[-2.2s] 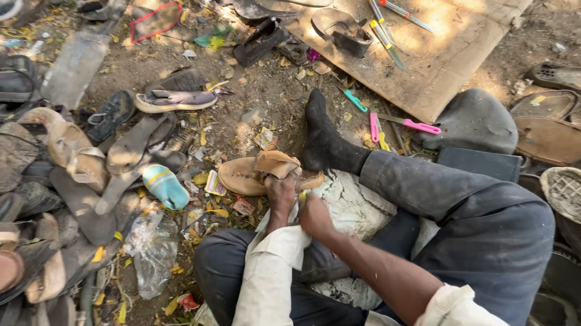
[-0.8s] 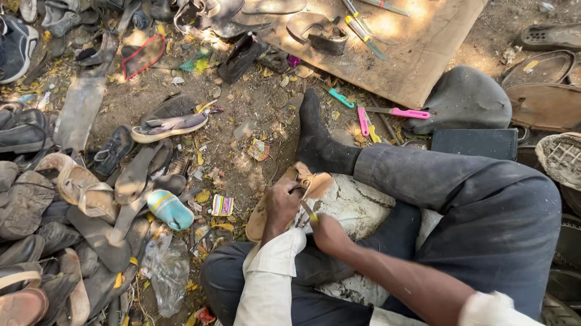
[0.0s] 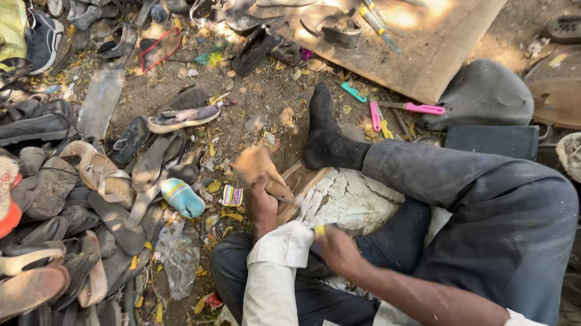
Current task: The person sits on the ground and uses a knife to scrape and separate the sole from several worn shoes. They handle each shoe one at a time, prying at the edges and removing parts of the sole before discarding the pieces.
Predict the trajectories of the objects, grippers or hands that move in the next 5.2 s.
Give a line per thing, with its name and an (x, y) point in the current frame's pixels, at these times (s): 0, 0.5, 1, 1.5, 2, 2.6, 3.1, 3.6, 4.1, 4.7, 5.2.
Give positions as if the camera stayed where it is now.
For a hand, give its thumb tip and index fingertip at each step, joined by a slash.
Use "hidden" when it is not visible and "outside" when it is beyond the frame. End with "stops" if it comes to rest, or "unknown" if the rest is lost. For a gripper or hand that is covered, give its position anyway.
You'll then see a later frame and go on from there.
yellow-handled knife: (320, 231) (308, 257) (322, 226) (334, 216) (343, 200) (337, 216) (341, 225) (340, 225) (339, 241) (315, 243) (308, 240)
tan shoe with sole: (283, 186) (279, 186) (291, 188) (289, 172) (301, 164) (304, 172) (305, 179) (307, 182) (306, 183) stops
left hand: (261, 175)/(257, 162) (259, 173)/(262, 170) (303, 225)/(284, 222) (275, 194)/(274, 202) (318, 184)/(310, 196) (314, 187)/(318, 199) (300, 186)/(307, 192) (295, 182)/(299, 182) (294, 186)/(295, 190) (294, 184)/(297, 192) (283, 185)/(281, 193)
right hand: (320, 236)/(323, 243) (307, 262)/(309, 266) (324, 233)/(330, 233) (336, 226)/(342, 227) (345, 208)/(344, 204) (338, 216)/(336, 213) (344, 227)/(342, 224) (342, 230)/(342, 231) (339, 245)/(336, 245) (316, 230)/(314, 238) (306, 245)/(302, 248)

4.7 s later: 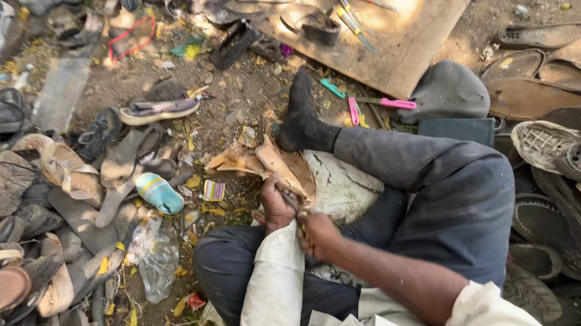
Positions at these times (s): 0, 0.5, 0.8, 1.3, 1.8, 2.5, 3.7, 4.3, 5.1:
yellow-handled knife: (301, 228) (295, 225) (309, 210) (299, 171) (285, 172) (275, 174) (318, 196) (306, 190) (294, 182)
tan shoe with sole: (289, 170) (289, 173) (283, 176) (285, 174) (282, 167) (282, 160) (284, 172) stops
tan shoe upper: hidden hidden hidden hidden hidden hidden (224, 206) (242, 184) hidden
left hand: (278, 172)/(281, 179) (268, 172)/(265, 180) (236, 189)/(221, 185) (265, 152)/(259, 162) (262, 153)/(258, 159) (255, 155)/(248, 162) (258, 172)/(235, 162) (269, 183)/(255, 188) (244, 167)/(243, 174)
right hand: (302, 216)/(300, 224) (293, 230)/(289, 234) (310, 225)/(312, 227) (303, 179)/(302, 161) (295, 190)/(286, 169) (279, 184)/(275, 178) (323, 200)/(318, 190) (312, 194)/(305, 184) (289, 199)/(296, 196)

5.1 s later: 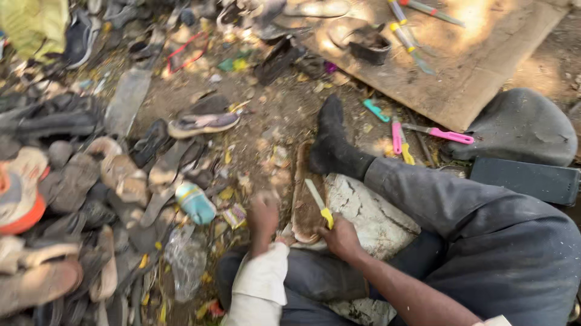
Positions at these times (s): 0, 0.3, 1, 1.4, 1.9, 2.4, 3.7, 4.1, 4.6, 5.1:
yellow-handled knife: (324, 210) (356, 204) (514, 202) (462, 210) (382, 222) (376, 222) (363, 247) (362, 238) (340, 220) (332, 230)
tan shoe with sole: (309, 195) (322, 202) (435, 157) hidden hidden hidden hidden hidden hidden hidden
purple shoe with cream sole: (203, 124) (203, 124) (203, 124) (203, 124) (203, 124) (256, 148) (310, 192) (308, 199) (303, 197) (300, 199)
small turquoise slipper: (195, 203) (195, 203) (195, 203) (192, 201) (197, 247) stops
left hand: (275, 191)/(274, 197) (273, 204)/(271, 207) (240, 191)/(244, 196) (205, 205)/(192, 213) (201, 165)/(180, 148) (247, 161)/(243, 157) (312, 208)/(312, 203) (319, 216)/(315, 214) (308, 210)/(306, 216) (306, 211)/(302, 216)
right hand: (317, 227)/(326, 224) (346, 224)/(343, 228) (403, 220)/(400, 220) (400, 214)/(388, 226) (374, 237)/(375, 238) (368, 233)/(373, 233) (361, 258)/(360, 275) (357, 244)/(362, 257) (345, 228)/(350, 225) (333, 236)/(342, 238)

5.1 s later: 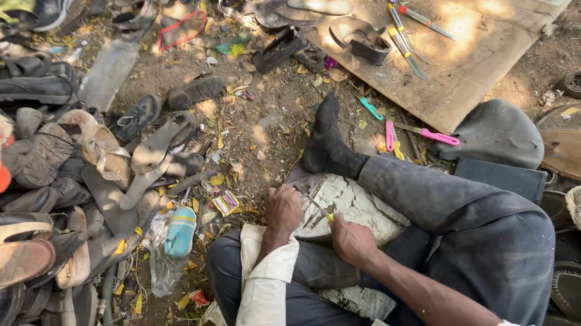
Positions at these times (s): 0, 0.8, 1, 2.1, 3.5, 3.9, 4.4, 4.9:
yellow-handled knife: (329, 216) (318, 230) (318, 219) (297, 282) (349, 232) (353, 230) (343, 230) (338, 232)
purple shoe with cream sole: (299, 184) (308, 192) (312, 193) (315, 197) (347, 194) (346, 192) (340, 188) (342, 194)
left hand: (304, 197)/(299, 202) (310, 202)/(307, 200) (317, 209)/(316, 206) (302, 188)/(306, 190) (358, 198)/(353, 200) (354, 196)/(351, 198) (331, 181)/(332, 178) (334, 179)/(337, 178)
right hand: (330, 222)/(337, 224) (317, 233)/(320, 242) (312, 226)/(312, 238) (299, 289)/(295, 301) (343, 242)/(346, 248) (348, 238)/(352, 246) (339, 241)/(343, 245) (329, 237)/(328, 253)

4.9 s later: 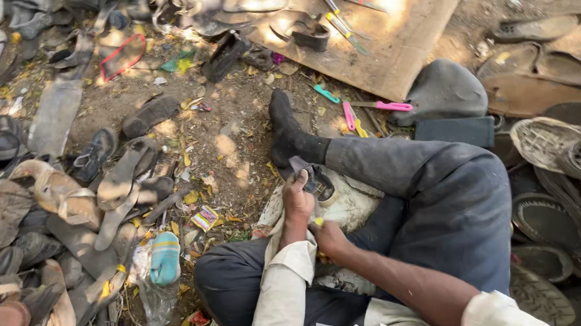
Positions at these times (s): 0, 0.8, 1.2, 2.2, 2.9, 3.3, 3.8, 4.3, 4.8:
yellow-handled knife: (319, 220) (329, 228) (317, 196) (300, 207) (323, 202) outside (331, 210) (282, 186) (294, 226)
purple shoe with cream sole: (313, 183) (308, 185) (287, 161) (273, 167) (277, 167) (282, 182) (275, 177) (274, 168) (263, 171)
left hand: (302, 170)/(306, 168) (308, 201)/(306, 201) (294, 180)/(285, 180) (276, 183)/(279, 185) (278, 194)/(273, 189) (279, 197)/(280, 196) (273, 178)/(271, 181) (274, 180)/(267, 175) (266, 174)/(263, 175)
right hand: (312, 227)/(314, 242) (331, 242)/(336, 252) (314, 206)/(318, 212) (304, 229)/(310, 228) (323, 213)/(331, 205) outside (333, 215)/(331, 217) (286, 194)/(284, 192) (300, 229)/(294, 217)

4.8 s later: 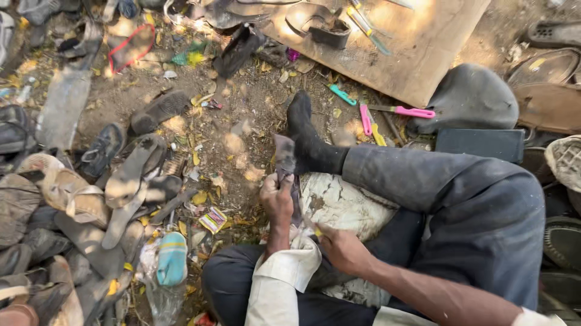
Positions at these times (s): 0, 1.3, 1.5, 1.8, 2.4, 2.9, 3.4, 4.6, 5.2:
yellow-handled knife: (316, 231) (341, 233) (345, 233) (336, 231) (334, 246) (335, 220) (297, 204) (305, 222) (373, 220)
purple shoe with cream sole: (287, 172) (303, 206) (306, 206) (305, 205) (312, 203) (302, 201) (293, 195) (296, 207) (316, 200)
left hand: (289, 175)/(287, 176) (324, 230)/(323, 223) (315, 227)/(322, 222) (320, 223)/(324, 219) (323, 216)/(321, 212) (303, 205)/(292, 207) (289, 207)/(285, 208) (312, 240)/(307, 241) (280, 153)/(243, 141)
right hand: (323, 235)/(316, 222) (341, 242)/(343, 227) (348, 237)/(346, 224) (342, 243)/(340, 232) (330, 250)/(332, 236) (337, 229)/(334, 210) (309, 216)/(293, 200) (321, 232)/(296, 217) (376, 225)/(368, 205)

